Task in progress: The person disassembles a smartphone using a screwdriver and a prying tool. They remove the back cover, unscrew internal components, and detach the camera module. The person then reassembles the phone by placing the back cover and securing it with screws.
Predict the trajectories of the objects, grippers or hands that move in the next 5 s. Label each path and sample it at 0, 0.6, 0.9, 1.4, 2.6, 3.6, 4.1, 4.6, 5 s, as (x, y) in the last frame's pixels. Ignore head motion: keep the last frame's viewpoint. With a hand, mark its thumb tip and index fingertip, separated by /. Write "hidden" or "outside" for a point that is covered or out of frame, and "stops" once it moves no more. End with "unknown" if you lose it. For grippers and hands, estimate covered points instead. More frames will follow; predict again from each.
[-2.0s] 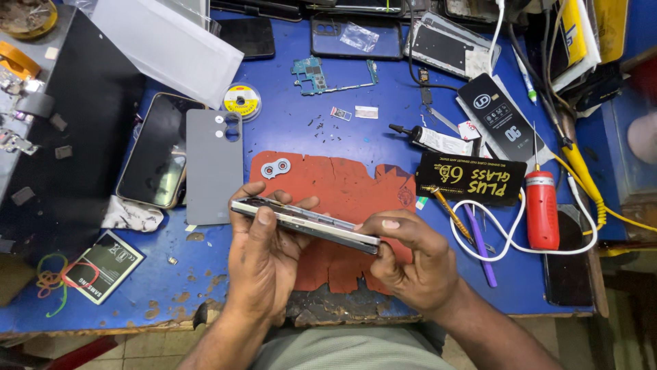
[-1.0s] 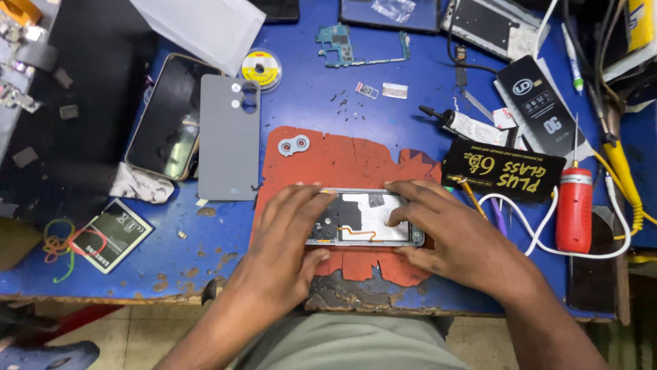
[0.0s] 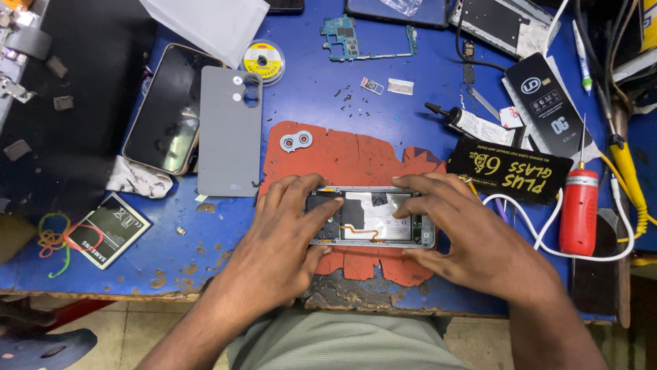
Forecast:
silver phone frame: (372, 217) (414, 133) (437, 129) stops
black motherboard cover plate: (331, 217) (331, 215) hidden hidden (326, 213) (321, 214) (278, 187) (271, 173) (264, 177)
orange flex cable: (360, 231) (359, 232) (359, 232) (359, 232) (359, 232) (359, 232) (359, 232) (368, 230) (376, 229)
left hand: (323, 251)/(335, 201) (311, 224)/(302, 169) (324, 233)/(353, 204) (333, 205)/(354, 207) (318, 246)/(317, 177) (324, 253)/(325, 180) (280, 223)/(273, 156) (287, 223)/(278, 170) (293, 225)/(289, 176)
right hand: (409, 260)/(400, 211) (433, 199)/(462, 141) (443, 180)/(469, 129) (393, 233)/(391, 213) (403, 239)/(366, 212) (396, 239)/(353, 219) (363, 242)/(365, 232) (341, 238)/(335, 222) (340, 254)/(321, 227)

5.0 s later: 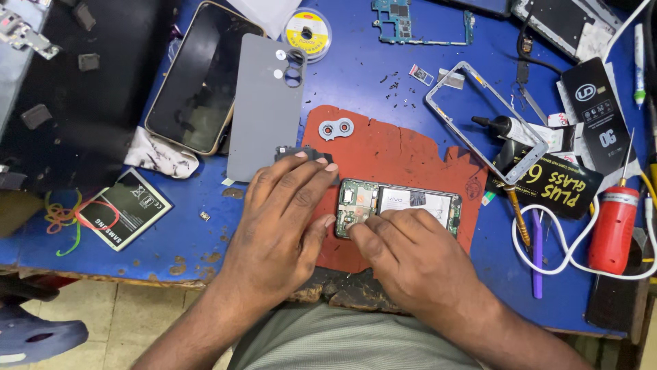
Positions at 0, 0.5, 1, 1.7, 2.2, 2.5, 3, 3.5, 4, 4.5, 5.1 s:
opened smartphone body with white battery: (397, 211) (397, 211) (397, 211) (406, 217) (411, 199) (408, 215) stops
silver phone frame: (486, 123) (486, 123) (486, 123) (486, 123) (486, 123) (486, 123) (488, 121) (516, 99) (457, 119) (421, 169) (406, 187)
orange flex cable: (406, 229) (418, 228) (393, 233) (401, 231) stops
left hand: (326, 219)/(331, 168) (332, 225)/(339, 176) (368, 252)/(382, 200) (369, 247)/(380, 189) (375, 210)/(373, 147) (362, 245)/(380, 184) (343, 232)/(360, 181) (350, 199)/(366, 163) (445, 113)/(427, 4) (421, 142)/(421, 91) (407, 140)/(405, 128)
right hand: (372, 254)/(357, 224) (436, 221)/(448, 206) (429, 248)/(435, 238) (423, 252)/(437, 235) (447, 224)/(455, 204) (428, 246)/(433, 227) (486, 163)/(488, 147) (538, 157)/(538, 134) (520, 138)/(504, 123) (456, 167)/(444, 153) (436, 161)/(433, 154)

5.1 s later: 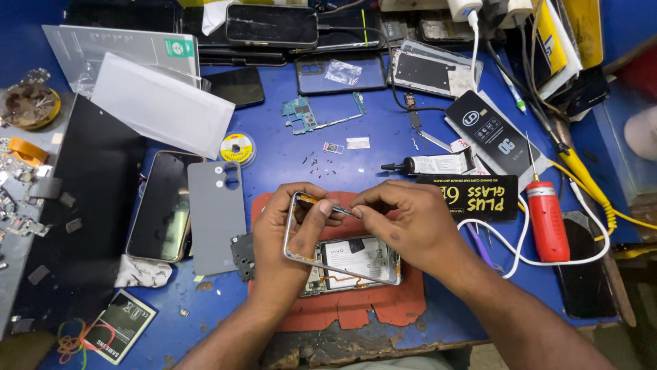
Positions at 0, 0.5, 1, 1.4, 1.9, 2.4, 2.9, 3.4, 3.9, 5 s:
silver phone frame: (342, 238) (349, 241) (352, 244) (352, 234) (344, 261) (361, 252) (368, 158) (350, 143) (334, 186) (328, 198)
left hand: (326, 202)/(324, 194) (334, 211)/(331, 201) (335, 211)/(331, 201) (334, 198)/(332, 192) (318, 274)/(317, 256) (331, 279)/(334, 288) (241, 204)/(251, 146) (335, 208)/(357, 139) (272, 304)/(276, 281) (329, 307)/(314, 245)
right hand: (358, 210)/(357, 205) (356, 218)/(361, 210) (355, 218)/(359, 212) (351, 207)/(355, 199) (358, 203)/(388, 181) (362, 214)/(396, 198) (408, 150)/(414, 145) (391, 157)/(399, 159) (359, 168)/(364, 161) (424, 294)/(421, 281)

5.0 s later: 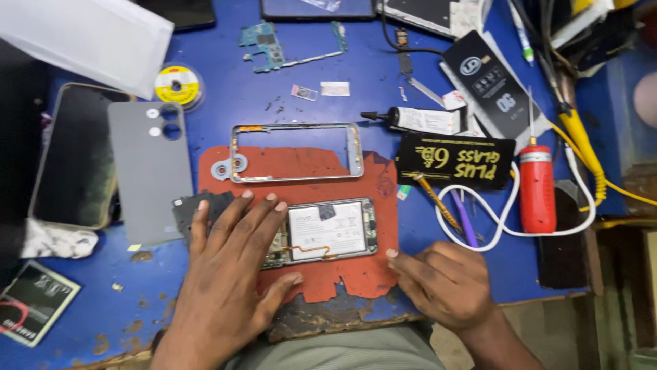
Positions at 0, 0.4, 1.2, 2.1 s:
gold screwdriver: (437, 201) (436, 200) (510, 184) (361, 299)
left hand: (293, 276)/(277, 207) (299, 269)/(290, 205) (222, 266)/(221, 260) (162, 250)/(155, 266)
right hand: (398, 261)/(397, 250) (459, 217)/(460, 206) (529, 185)/(534, 177) (349, 274)/(336, 244)

